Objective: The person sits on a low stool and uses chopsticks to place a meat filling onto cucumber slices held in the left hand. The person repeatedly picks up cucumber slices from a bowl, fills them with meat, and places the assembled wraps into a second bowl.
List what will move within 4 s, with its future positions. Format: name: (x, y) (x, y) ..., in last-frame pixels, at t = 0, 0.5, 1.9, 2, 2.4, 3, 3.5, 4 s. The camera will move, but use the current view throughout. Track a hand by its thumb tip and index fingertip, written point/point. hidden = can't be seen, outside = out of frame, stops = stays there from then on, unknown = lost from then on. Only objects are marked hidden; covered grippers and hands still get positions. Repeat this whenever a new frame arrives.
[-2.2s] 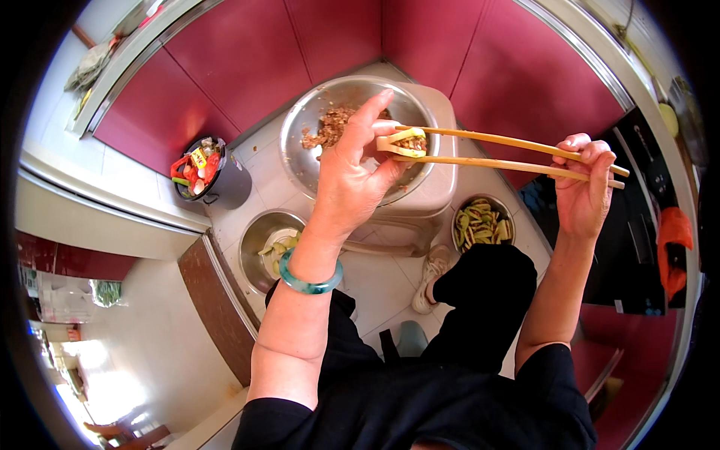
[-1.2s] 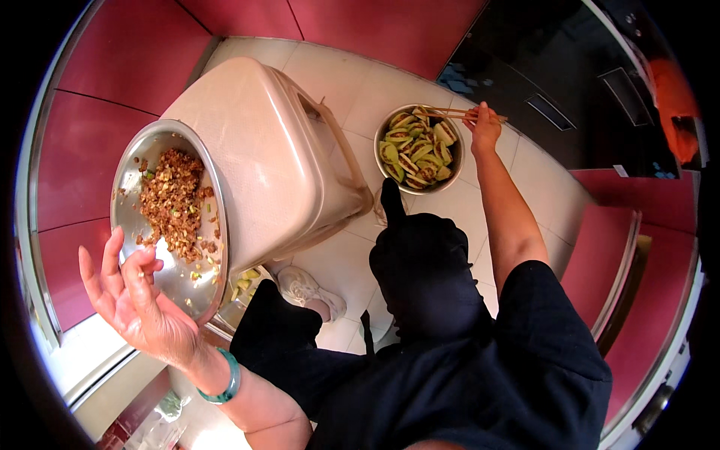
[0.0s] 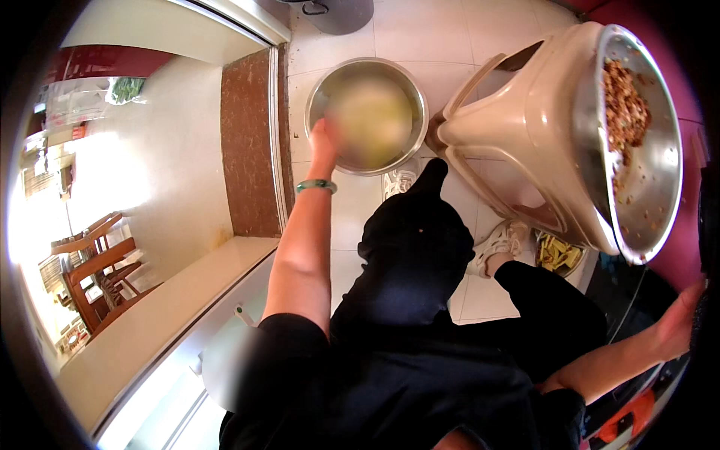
pair of wooden chopsticks: hidden hidden hidden hidden (695, 288) (683, 216) (679, 243) (672, 226)
slit cucumber slice: hidden hidden (691, 143) (689, 140) (672, 123) (685, 146) (654, 55) (628, 22)
left hand: (338, 127)/(336, 121) (371, 114)/(357, 101) unknown

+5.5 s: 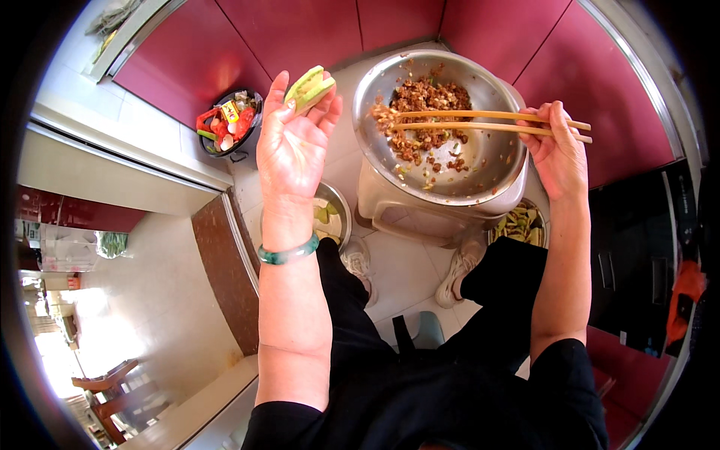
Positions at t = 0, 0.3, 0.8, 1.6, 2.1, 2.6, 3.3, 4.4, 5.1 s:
pair of wooden chopsticks: (493, 120) (535, 114) (548, 132) (554, 118) (543, 125) (545, 129) (536, 130) (548, 133) (529, 119)
slit cucumber slice: (308, 89) (379, 84) (448, 117) (429, 92) (444, 109) (437, 112) (435, 107) (434, 110) (451, 110)
clump of minced meat filling: (385, 118) (436, 92) (455, 124) (429, 91) hidden hidden hidden hidden hidden
left hand: (289, 104)/(289, 75) (355, 92)/(354, 56) (437, 107)/(436, 66) (405, 88)/(430, 62) (418, 109)/(442, 78) (407, 96)/(433, 82) (405, 93)/(428, 84) (410, 97)/(429, 88) (446, 114)/(458, 82)
right hand: (561, 106)/(544, 116) (606, 116)/(592, 122) (613, 116)/(600, 127) (635, 130)/(620, 134) (631, 130)/(611, 134) (633, 134)/(613, 139) (629, 135)/(607, 139) (636, 134)/(619, 139) (611, 120)/(599, 129)

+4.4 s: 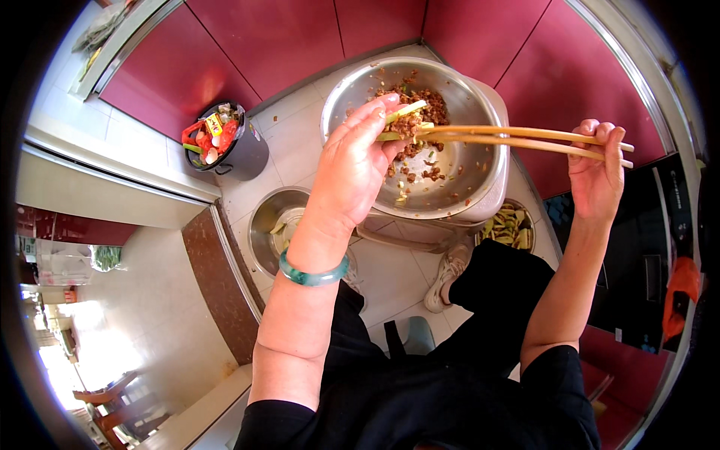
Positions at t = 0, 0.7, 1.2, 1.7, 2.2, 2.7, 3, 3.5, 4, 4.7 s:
pair of wooden chopsticks: (525, 137) (506, 123) (503, 124) (506, 119) (505, 123) (505, 129) (498, 125) (496, 121) (511, 132) (518, 122)
slit cucumber slice: (402, 121) (412, 124) (370, 101) (384, 105) (380, 100) (346, 87) (368, 95) (377, 104) (386, 111) (394, 116)
left hand: (376, 110)/(397, 99) (405, 130)/(422, 93) (352, 120)/(370, 77) (368, 120)/(380, 78) (364, 108)/(376, 71) (328, 92)/(349, 66) (347, 101)/(370, 68) (361, 120)/(374, 74) (399, 137)/(387, 90) (404, 140)/(393, 94)
right hand: (622, 133)/(603, 140) (594, 119)/(582, 130) (595, 129)/(579, 137) (601, 130)/(585, 137) (612, 152)/(588, 150) (612, 167)/(588, 163) (604, 156)/(579, 155) (597, 149)/(578, 152) (616, 152)/(596, 155) (616, 151)/(598, 153)

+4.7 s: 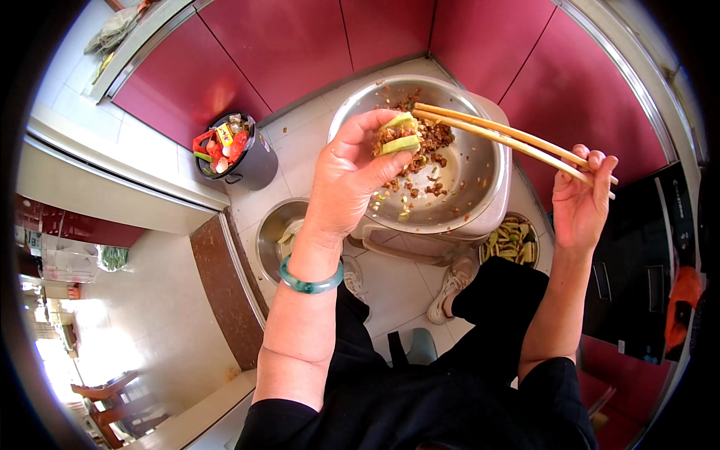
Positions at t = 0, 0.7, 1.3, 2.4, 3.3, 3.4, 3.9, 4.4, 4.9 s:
pair of wooden chopsticks: (518, 138) (467, 138) (508, 159) (502, 142) (504, 154) (503, 154) (500, 153) (500, 149) (473, 135)
left hand: (405, 159)/(396, 114) (387, 149)/(384, 101) (399, 150)/(391, 114) (417, 161)/(403, 117) (423, 169)/(413, 128) (421, 169)/(413, 129) (412, 167)/(411, 131) (412, 165)/(405, 126) (383, 150)/(382, 105)
right hand: (614, 164)/(595, 168) (562, 155)/(548, 163) (617, 167)/(593, 174) (604, 152)/(585, 159) (607, 153)/(583, 161) (608, 152)/(586, 161) (607, 152)/(585, 160) (602, 150)/(583, 158) (571, 152)/(554, 160)

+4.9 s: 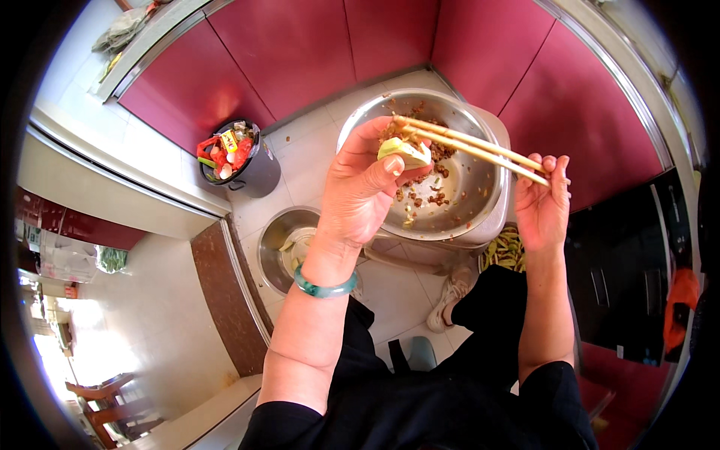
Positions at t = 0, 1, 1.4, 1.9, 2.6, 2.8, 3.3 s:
pair of wooden chopsticks: (475, 146) (507, 184) (471, 210) (556, 192) (602, 253) (605, 267) (554, 277)
slit cucumber slice: (403, 147) (387, 133) (381, 134) (416, 149) (525, 205) (563, 218) (533, 252)
left hand: (393, 160)/(392, 117) (369, 141)/(377, 107) (365, 133)/(380, 109) (426, 178)/(416, 124) (514, 226)/(522, 150) (502, 197)/(492, 128) (457, 175)/(439, 112)
right hand: (567, 162)/(552, 170) (598, 286)/(573, 250) (507, 343)/(518, 302) (656, 249)/(635, 241) (662, 286)/(647, 281) (637, 296)/(627, 290) (571, 284)/(563, 283)

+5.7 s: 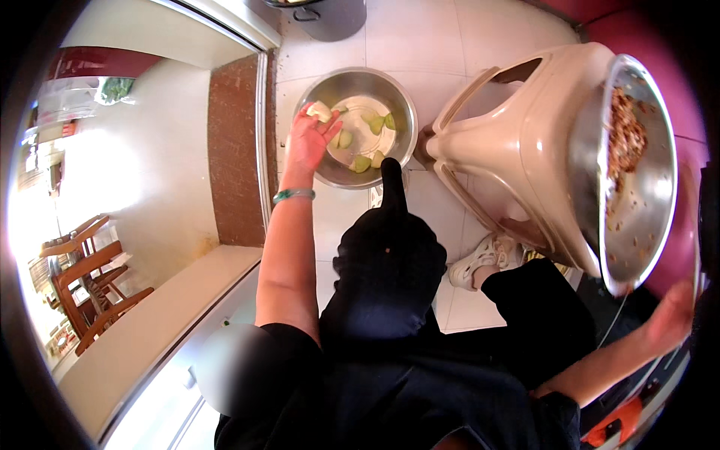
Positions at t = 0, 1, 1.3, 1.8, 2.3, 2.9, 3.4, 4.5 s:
pair of wooden chopsticks: hidden hidden hidden (690, 290) (687, 292) (693, 286) (679, 232) (676, 205)
slit cucumber slice: (319, 111) (697, 277) (688, 291) (684, 274) (681, 279) (669, 268) (666, 84) (640, 67)

